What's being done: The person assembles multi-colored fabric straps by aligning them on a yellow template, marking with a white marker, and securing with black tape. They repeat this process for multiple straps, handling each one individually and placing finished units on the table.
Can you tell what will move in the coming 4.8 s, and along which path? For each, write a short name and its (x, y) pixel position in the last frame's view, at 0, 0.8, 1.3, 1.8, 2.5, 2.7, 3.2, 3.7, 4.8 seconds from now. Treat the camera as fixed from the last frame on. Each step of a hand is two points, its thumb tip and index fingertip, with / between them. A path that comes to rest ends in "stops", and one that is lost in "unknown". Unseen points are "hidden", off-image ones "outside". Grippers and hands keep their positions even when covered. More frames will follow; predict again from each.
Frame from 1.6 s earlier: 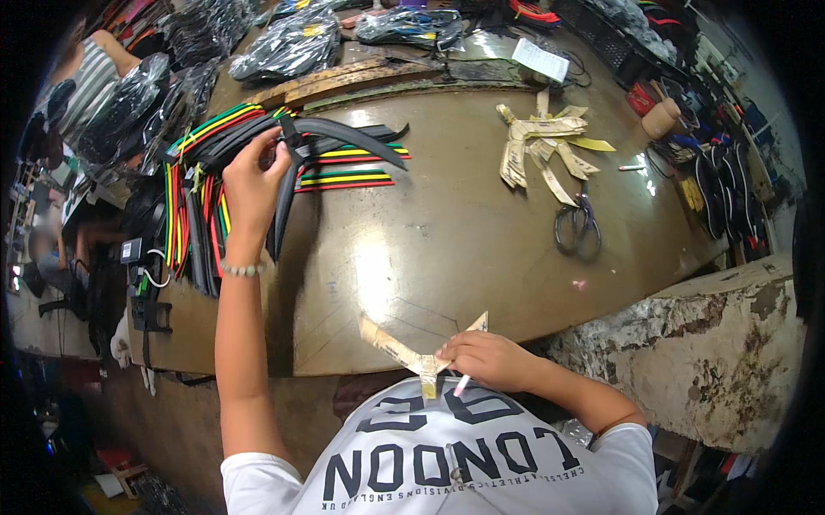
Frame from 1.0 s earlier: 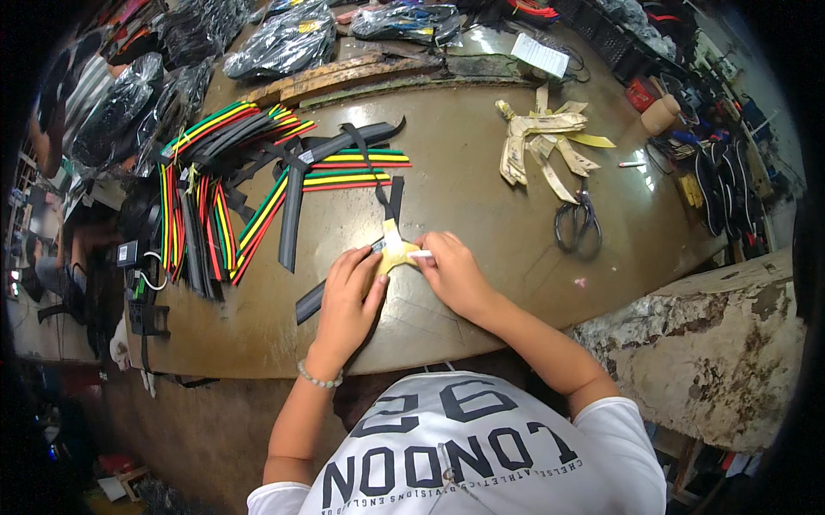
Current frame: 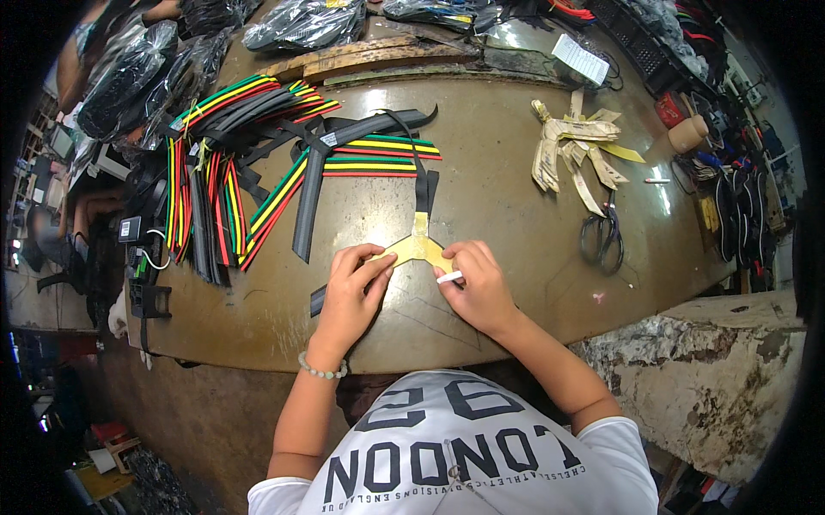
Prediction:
yellow Y-shaped template: (420, 245) (401, 224) (397, 219) (399, 221) (396, 228) (393, 229) (394, 225) (395, 227) (405, 226)
white marker: (449, 277) (432, 274) (497, 249) (488, 250) (398, 179) (398, 173) (403, 170) (396, 177) (405, 185)
black Y-shaped strap: (423, 225) (399, 204) stops
left hand: (389, 275)/(393, 259) (407, 251)/(394, 240) (450, 252)/(403, 224) (456, 255)/(407, 222) (456, 259)/(408, 223) (452, 261)/(407, 217) (453, 258)/(405, 224) (455, 261)/(409, 226) (371, 280)/(368, 252)
right hand: (438, 273)/(459, 271) (425, 273)/(441, 259) (489, 251)/(485, 250) (478, 251)/(482, 251) (389, 186)/(396, 184) (387, 187)/(396, 185) (392, 175)/(398, 175) (385, 186)/(401, 185) (394, 188)/(390, 189)

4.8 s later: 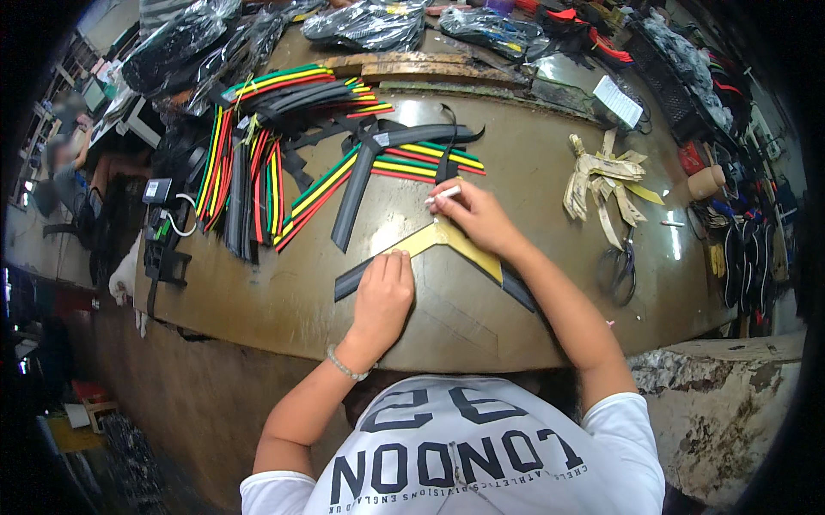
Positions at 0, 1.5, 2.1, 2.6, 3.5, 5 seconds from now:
yellow Y-shaped template: (441, 233) (440, 235) (438, 240) (436, 240) (441, 235) (502, 252)
white marker: (446, 194) (426, 58) hidden hidden (523, 194) (551, 288)
black Y-shaped strap: (373, 143) (373, 143) (373, 143) (373, 143) (373, 143) (354, 166)
stack of worn wooden planks: (445, 71) (459, 76) (457, 76) (508, 85) (536, 85) (536, 85)
left hand: (400, 280)/(402, 252) (406, 268)/(403, 256) (388, 268)/(391, 263) (387, 268)/(390, 262) (405, 274)/(399, 255) (356, 207)/(342, 179)
right hand: (436, 196)/(431, 197) (421, 72)/(425, 58) (379, 93)/(411, 65) (455, 93)/(482, 68) (494, 195)/(506, 185) (522, 275)/(522, 266)

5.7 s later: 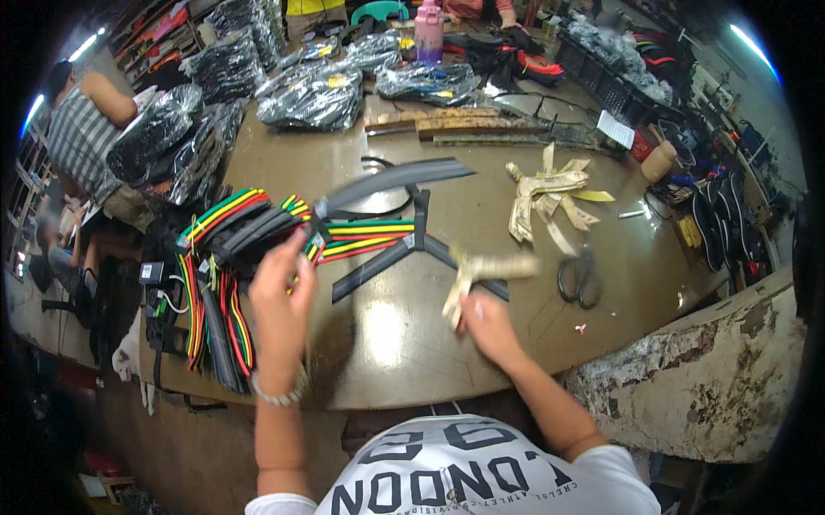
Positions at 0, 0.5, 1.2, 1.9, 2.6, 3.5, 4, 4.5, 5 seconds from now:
yellow Y-shaped template: (469, 269) (473, 318) (412, 324) (412, 309) (407, 309) stops
white marker: (478, 309) (512, 324) (472, 341) (447, 343) (503, 327) (511, 329) (417, 263) (415, 254) (414, 264)
black Y-shaped strap: (320, 210) (402, 310) (393, 311) (407, 297) stops
left hand: (306, 266)/(304, 242) (386, 342)/(392, 312) (346, 332)/(341, 315) (391, 339)/(394, 320) (451, 326)/(415, 293) (469, 337)/(418, 293) stops
right hand: (464, 291)/(463, 307) (501, 329)/(515, 308) (458, 327)/(452, 312) (436, 334)/(437, 312) (499, 305)/(493, 326) (490, 310)/(491, 329) (392, 264)/(411, 268) (394, 262)/(411, 268) (391, 269)/(409, 270)

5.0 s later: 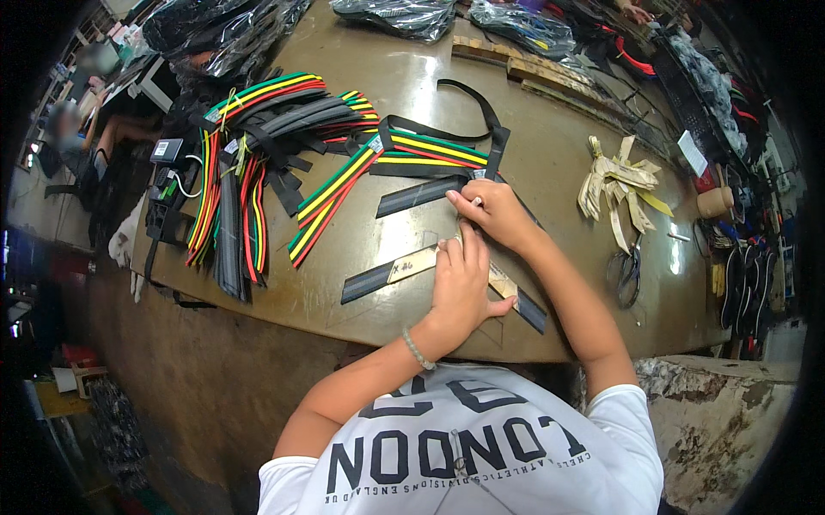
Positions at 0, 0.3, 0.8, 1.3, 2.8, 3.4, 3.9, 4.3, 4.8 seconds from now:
yellow Y-shaped template: (449, 245) (448, 244) (461, 246) (470, 246) (507, 269) (496, 285) (453, 308) (443, 243) (444, 245)
white marker: (476, 201) (489, 189) (477, 204) (403, 251) (557, 291) (527, 290) (487, 306) (477, 241) (465, 258)
black Y-shaped strap: (489, 175) (489, 175) (489, 175) (489, 175) (478, 121) (240, 109) (240, 109) hidden hidden
black Y-shaped strap: (460, 234) (460, 234) (460, 234) (460, 234) (446, 132) (235, 102) stops
green, yellow and red striped strap: (380, 143) (380, 143) (380, 143) (380, 143) (380, 143) (379, 140) (445, 149) (441, 233) (447, 235)
right hand: (450, 199)/(466, 205) (454, 196)/(463, 207) (453, 207)/(459, 208) (383, 256)/(399, 257) (539, 278)/(538, 270) (506, 306)/(515, 287) (470, 329)/(475, 317) (460, 274)/(464, 261) (457, 281)/(456, 261)

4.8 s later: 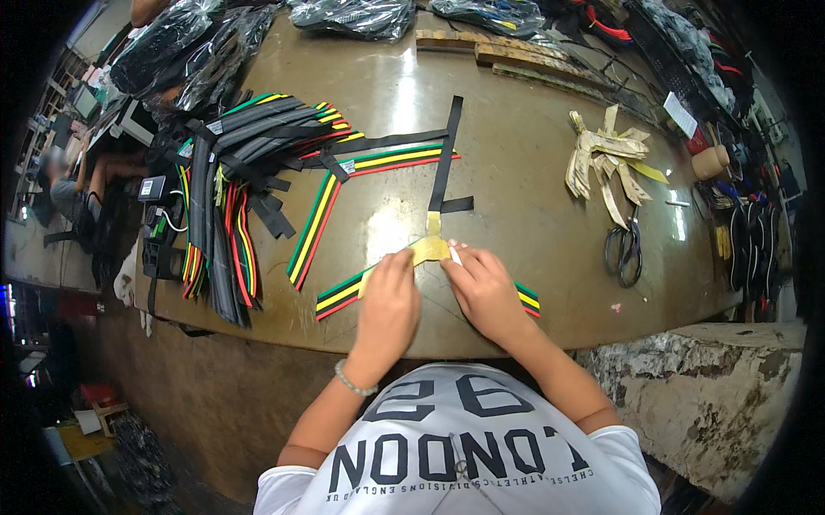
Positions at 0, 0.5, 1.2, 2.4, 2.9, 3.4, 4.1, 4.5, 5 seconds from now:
yellow Y-shaped template: (432, 246) (428, 244) (427, 244) (435, 247) (441, 244) (437, 245) (525, 219) (487, 253) (483, 264)
white marker: (455, 256) (514, 276) (511, 221) (440, 211) (379, 260) (362, 294) (564, 264) (529, 257) (521, 265)
green, yellow and red striped strap: (432, 236) (432, 236) (432, 236) (432, 236) (432, 236) (432, 236) (405, 162) (208, 143) (192, 208)
green, yellow and red striped strap: (340, 167) (340, 167) (340, 167) (340, 167) (340, 167) (340, 167) (340, 167) (340, 167) (377, 184)
left hand: (418, 276)/(415, 261) (475, 273)/(437, 227) (481, 279)/(437, 230) (475, 294)/(427, 244) (442, 323)/(416, 278) (440, 324)/(416, 278) (379, 197)/(379, 163) (191, 188)/(174, 188) (367, 208)/(362, 181)
right hand: (450, 280)/(446, 260) (504, 274)/(502, 275) (491, 224)/(488, 227) (429, 218)/(430, 220) (364, 270)/(373, 267) (359, 298)/(365, 295) (535, 267)/(543, 261) (504, 284)/(513, 272) (505, 290)/(509, 280)

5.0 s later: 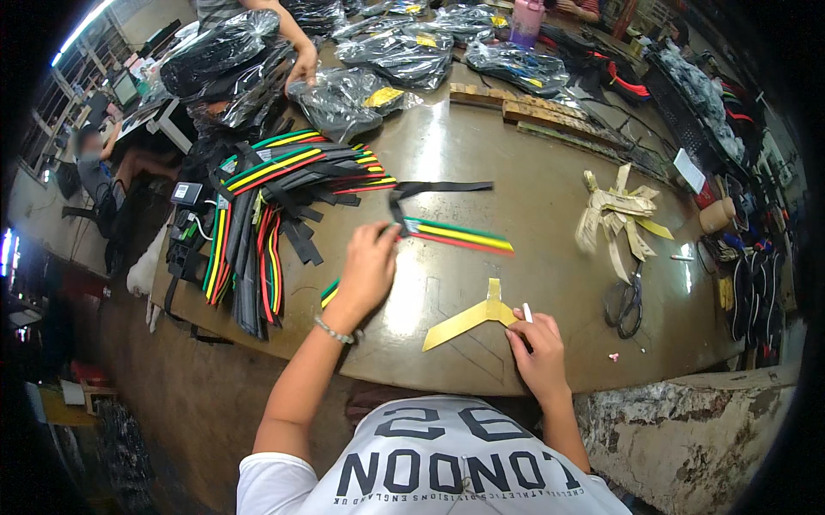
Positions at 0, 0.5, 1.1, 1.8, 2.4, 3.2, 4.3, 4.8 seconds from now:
yellow Y-shaped template: (492, 309) (485, 299) (480, 306) (468, 287) (447, 262) (444, 261) (439, 266) (436, 264)
white marker: (527, 313) (520, 316) (516, 284) (511, 287) (478, 262) (521, 290) hidden hidden
green, yellow and red striped strap: (404, 227) (422, 237) (422, 237) (450, 261) (446, 252) stops
left hand: (391, 248)/(390, 222) (270, 237)/(214, 184) (270, 270)/(215, 224) (431, 274)/(435, 259) (425, 283)/(428, 270) (489, 298)/(446, 248) (486, 308)/(441, 250) (483, 309)/(441, 252)
right hand: (510, 334)/(515, 326) (494, 329)/(503, 325) (508, 317)/(511, 305) (495, 308)/(497, 296) (466, 288)/(470, 280) (513, 282)/(516, 289) (493, 128)/(510, 93) (509, 132)/(525, 100)

